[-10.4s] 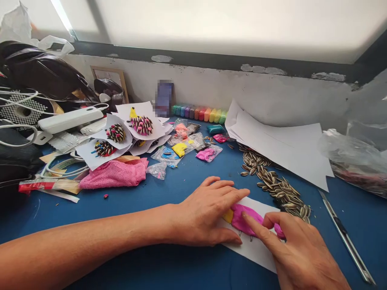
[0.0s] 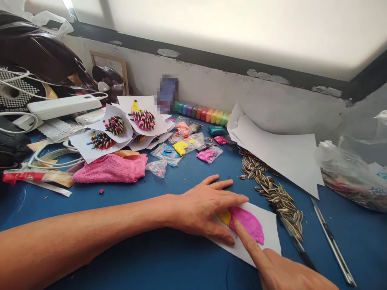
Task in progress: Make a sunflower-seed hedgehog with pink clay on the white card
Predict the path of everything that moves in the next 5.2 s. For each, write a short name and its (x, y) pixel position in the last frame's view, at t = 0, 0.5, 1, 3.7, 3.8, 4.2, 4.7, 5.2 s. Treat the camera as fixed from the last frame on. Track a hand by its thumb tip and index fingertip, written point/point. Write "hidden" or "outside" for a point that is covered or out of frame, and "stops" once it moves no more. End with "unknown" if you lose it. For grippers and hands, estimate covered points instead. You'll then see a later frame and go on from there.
left hand: (233, 245)/(250, 204) (235, 247)/(251, 202) (234, 249)/(242, 197) unknown

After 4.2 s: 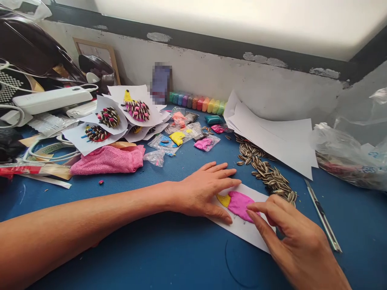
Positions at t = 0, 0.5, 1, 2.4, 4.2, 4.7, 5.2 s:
right hand: (252, 211)/(250, 214) (238, 207)/(247, 204) (244, 212)/(254, 202) (257, 213)/(273, 204) unknown

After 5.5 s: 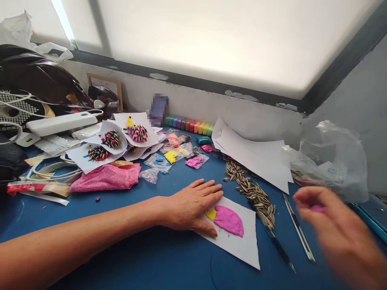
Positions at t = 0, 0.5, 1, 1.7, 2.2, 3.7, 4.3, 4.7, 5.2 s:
small lump of pink clay: (317, 209) (284, 219) (266, 193) (226, 241) (217, 236) hidden hidden hidden (210, 214)
left hand: (221, 240)/(227, 196) (216, 249)/(221, 203) (208, 209)/(211, 190) (225, 236)/(222, 239) (226, 239)/(213, 247) (192, 194)/(198, 199) (202, 197)/(200, 188) (206, 196)/(204, 189) (201, 193)/(202, 195)
right hand: (305, 201)/(294, 202) (262, 207)/(262, 219) (271, 197)/(258, 182) (218, 240)/(210, 234) (212, 245)/(203, 237) (224, 212)/(225, 215) (223, 212)/(217, 209) (220, 210)/(215, 210) (215, 208)/(212, 211)

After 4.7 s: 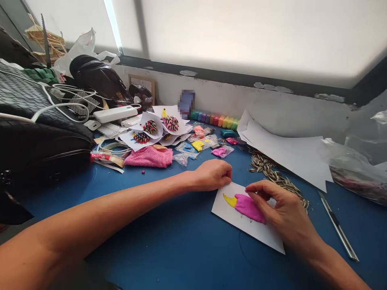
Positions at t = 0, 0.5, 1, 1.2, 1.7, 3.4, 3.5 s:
right hand: (250, 192)/(244, 194) (244, 191)/(240, 196) (242, 194)/(237, 196) (243, 193)/(240, 195) (241, 192)/(239, 197) (257, 211)/(236, 199) (263, 214)/(236, 199)

